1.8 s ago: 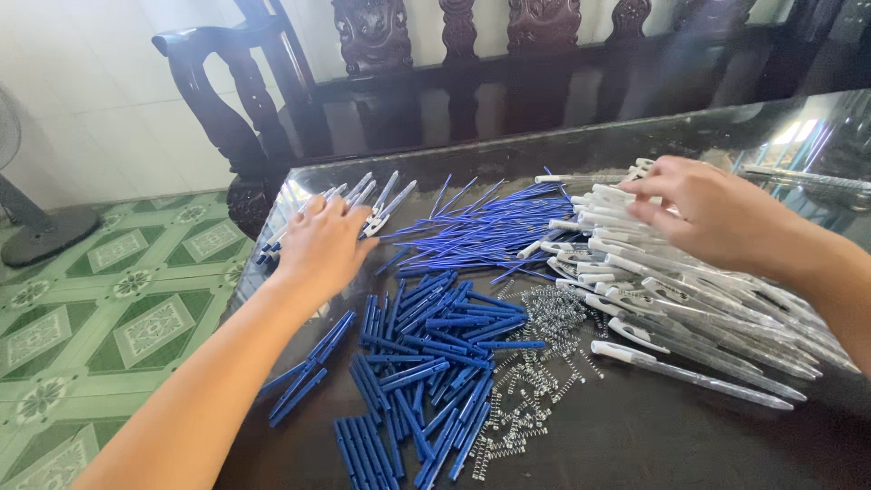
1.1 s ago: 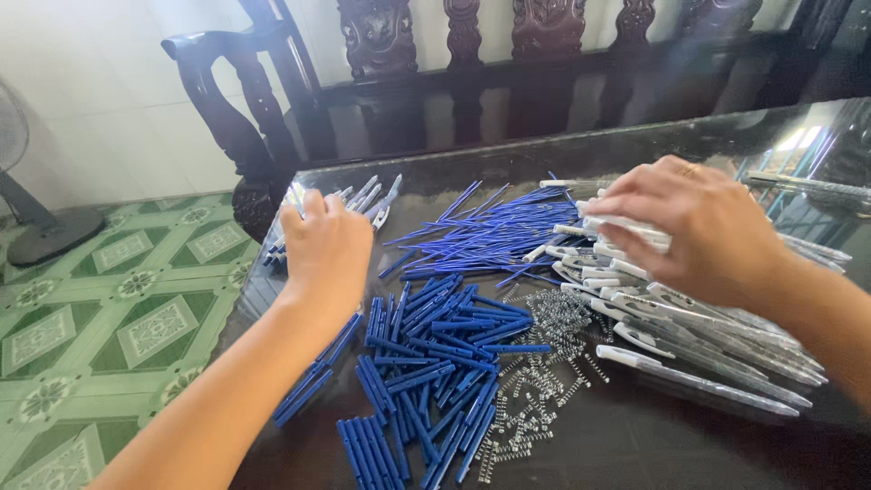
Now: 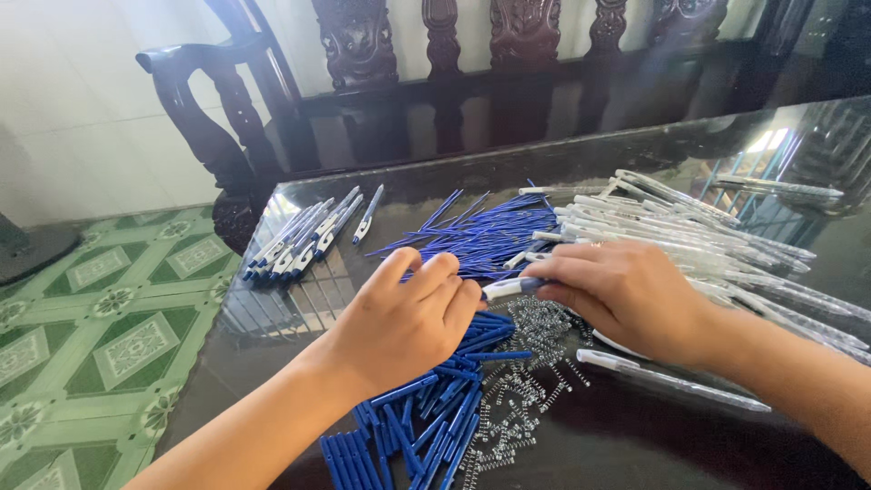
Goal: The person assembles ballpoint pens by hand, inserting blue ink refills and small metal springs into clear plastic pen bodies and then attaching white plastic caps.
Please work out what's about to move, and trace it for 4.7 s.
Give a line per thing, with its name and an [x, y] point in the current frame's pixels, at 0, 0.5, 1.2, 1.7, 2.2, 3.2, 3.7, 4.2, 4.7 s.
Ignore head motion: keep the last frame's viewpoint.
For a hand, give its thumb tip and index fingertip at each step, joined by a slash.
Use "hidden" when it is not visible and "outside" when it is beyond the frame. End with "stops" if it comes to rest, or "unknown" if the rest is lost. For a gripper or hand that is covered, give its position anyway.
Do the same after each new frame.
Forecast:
clear pen with white clip: [533, 284] [571, 253] [560, 283] [582, 276] [591, 244] hidden hidden hidden hidden
clear pen with white clip: [369, 214] [369, 214] [369, 214] [369, 214] [369, 214] [349, 226] [490, 288] [530, 282] [549, 273]
blue plastic pen tube: hidden [486, 278] [489, 309] hidden hidden hidden hidden hidden hidden
thin blue ink refill: hidden [591, 247] [579, 275] [435, 262] hidden hidden hidden hidden hidden
left hand: [490, 298]/[453, 297] [470, 281]/[450, 315] [509, 321]/[489, 320] [418, 260]/[411, 261] [404, 247]/[392, 235] [331, 252]/[345, 256] [483, 293]/[440, 300] [490, 305]/[456, 322] [492, 309]/[479, 306]
right hand: [542, 297]/[526, 278] [570, 270]/[558, 259] [550, 298]/[546, 292] [586, 279]/[571, 283] [601, 253]/[585, 242] [583, 239]/[568, 212] [546, 299]/[526, 272] [536, 312]/[517, 284] [546, 296]/[526, 277]

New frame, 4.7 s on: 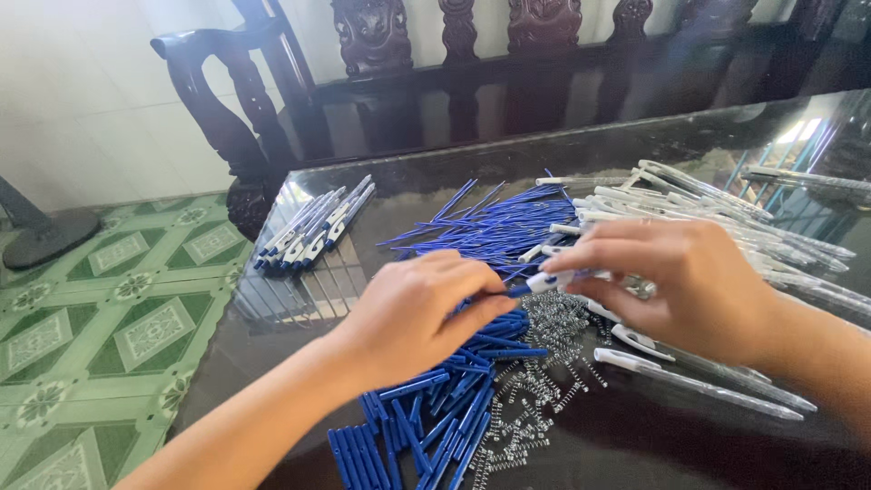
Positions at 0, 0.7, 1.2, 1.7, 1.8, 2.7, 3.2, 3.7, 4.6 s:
clear pen with white clip: [578, 275] [627, 228] [574, 290] [603, 275] [603, 276] [598, 324] [595, 351] [595, 351] hidden
clear pen with white clip: hidden hidden hidden hidden hidden hidden [422, 190] [579, 302] [662, 180]
blue plastic pen tube: [506, 293] [443, 296] hidden hidden hidden hidden hidden hidden hidden
thin blue ink refill: hidden [634, 229] [566, 293] [455, 257] [455, 253] hidden hidden hidden hidden
left hand: [508, 305]/[494, 302] [456, 271]/[434, 310] [520, 315]/[500, 314] [441, 256]/[438, 255] [443, 249]/[437, 247] [327, 254]/[329, 253] [378, 198]/[385, 208] [494, 283]/[451, 246] outside/[674, 458]
right hand: [565, 293]/[545, 273] [608, 242]/[576, 230] [556, 311]/[537, 287] [593, 275]/[575, 279] [605, 270]/[572, 276] [623, 201]/[616, 183] [569, 260]/[563, 174] [597, 369]/[585, 327] [667, 206]/[686, 215]

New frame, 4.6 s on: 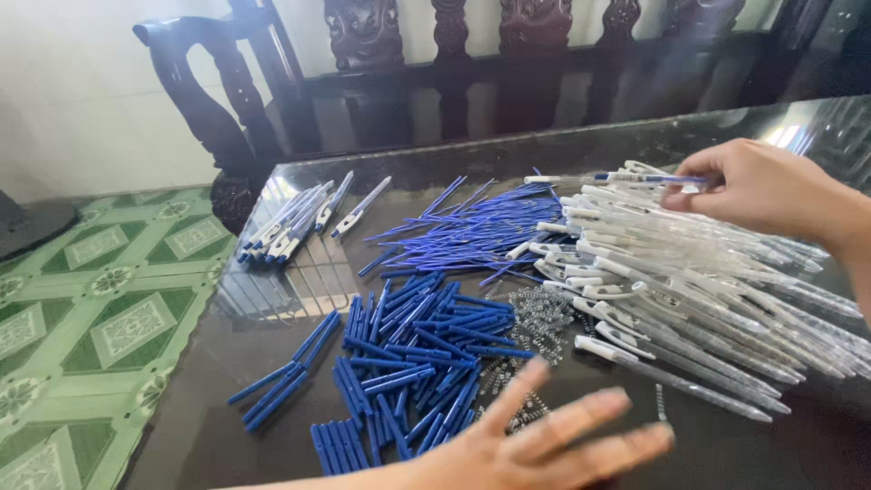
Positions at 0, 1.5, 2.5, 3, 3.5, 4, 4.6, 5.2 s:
clear pen with white clip: [656, 178] [603, 199] [543, 296] [607, 234] [560, 285] [595, 263] [674, 181] hidden
thin blue ink refill: [674, 178] [611, 198] [558, 294] [621, 232] [578, 269] [440, 261] hidden hidden
right hand: [660, 204]/[679, 213] [600, 213]/[610, 193] [547, 313]/[515, 298] [594, 251]/[563, 236] [573, 268]/[539, 303] [602, 264]/[573, 272] [682, 190]/[669, 179] [637, 166]/[637, 171]

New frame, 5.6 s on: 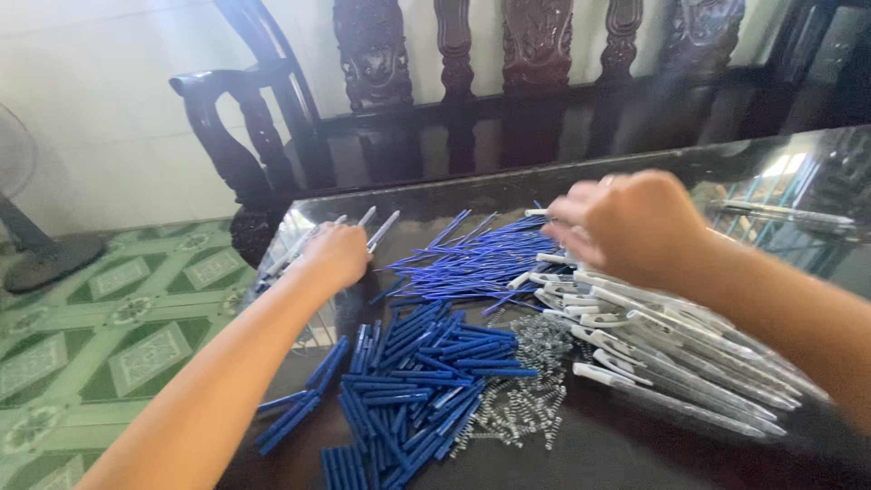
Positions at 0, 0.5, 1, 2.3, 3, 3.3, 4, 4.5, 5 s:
clear pen with white clip: [363, 220] [381, 191] [515, 355] [558, 324] [599, 303] [601, 281] hidden hidden hidden
clear pen with white clip: [381, 231] [381, 231] [381, 231] [381, 231] [381, 231] [381, 231] [381, 231] [359, 234] [484, 297]
thin blue ink refill: hidden hidden hidden hidden [451, 283] [427, 255] hidden hidden hidden
left hand: [368, 254]/[351, 239] [315, 260]/[335, 227] [494, 371]/[478, 347] [525, 355]/[500, 344] [437, 285]/[441, 286] [420, 262]/[416, 250] [355, 258]/[331, 248] [317, 281]/[319, 260] [372, 223]/[384, 213]
right hand: [558, 238]/[575, 222] [538, 310]/[526, 252] [526, 375]/[516, 348] [555, 342]/[533, 324] [603, 309]/[571, 309] [625, 279]/[580, 278] [635, 228]/[623, 200] [633, 228]/[623, 199] [579, 282]/[565, 217]

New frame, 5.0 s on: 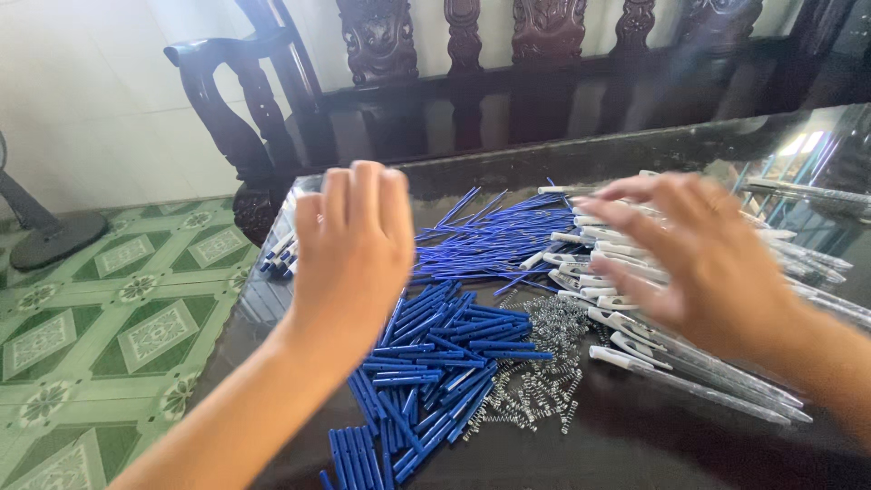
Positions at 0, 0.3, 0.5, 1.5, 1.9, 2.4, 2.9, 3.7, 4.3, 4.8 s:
clear pen with white clip: [438, 253] [591, 335] [586, 321] [617, 253] [575, 295] [601, 276] [568, 309] hidden hidden hidden
clear pen with white clip: hidden hidden hidden hidden hidden hidden hidden hidden [324, 250] [534, 340]
thin blue ink refill: hidden hidden hidden [636, 251] [591, 293] [551, 298] [515, 302] hidden hidden hidden
left hand: [373, 202]/[387, 190] [528, 329]/[541, 317] [524, 325]/[524, 318] [417, 326]/[378, 341] [508, 333]/[489, 302] [439, 279]/[446, 263] [461, 291]/[486, 278] [313, 246]/[300, 238] [305, 262]/[293, 252] [512, 321]/[489, 334]
right hand: [598, 268]/[586, 197] [566, 350]/[539, 284] [592, 349]/[554, 324] [608, 271]/[597, 253] [572, 308]/[561, 296] [605, 286]/[587, 276] [558, 319]/[551, 314] [646, 221]/[642, 205] [644, 214]/[640, 198] [555, 360]/[530, 304]

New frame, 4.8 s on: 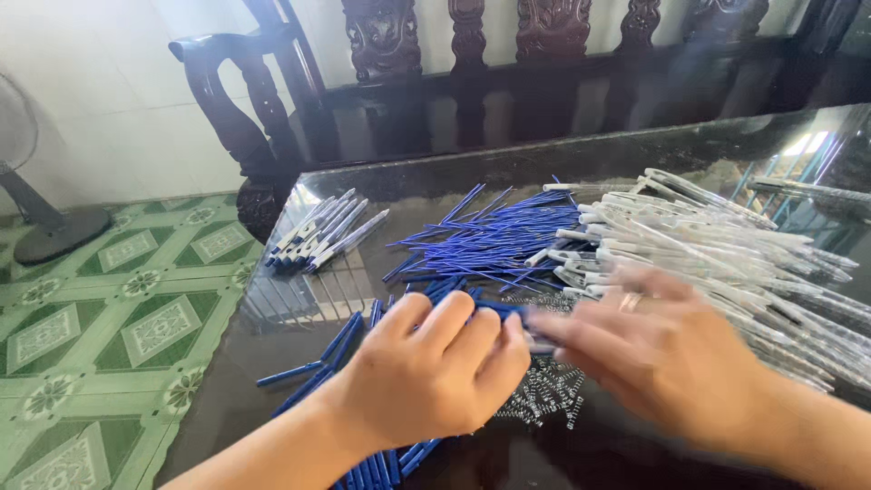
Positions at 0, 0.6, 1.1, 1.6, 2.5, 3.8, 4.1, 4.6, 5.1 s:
clear pen with white clip: [542, 338] [549, 332] [585, 289] [609, 266] [603, 269] hidden hidden hidden hidden
clear pen with white clip: [350, 240] [350, 240] [350, 240] [350, 240] [350, 240] [365, 241] [378, 197] [542, 338] [528, 297]
blue plastic pen tube: hidden hidden [494, 304] [475, 293] hidden hidden hidden hidden hidden
thin blue ink refill: hidden hidden [604, 288] [630, 261] [474, 274] hidden hidden hidden hidden
left hand: [521, 318]/[497, 331] [501, 338]/[471, 346] [488, 319]/[475, 322] [462, 290]/[443, 342] [445, 281]/[445, 274] [339, 260]/[336, 255] [339, 255]/[350, 238] [524, 349]/[511, 325] [482, 308]/[490, 274]
right hand: [562, 358]/[537, 301] [572, 336]/[550, 318] [591, 308]/[559, 283] [618, 279]/[594, 269] [623, 270]/[593, 268] [623, 252]/[609, 214] [613, 263]/[598, 217] [569, 330]/[558, 332] [588, 311]/[558, 297]

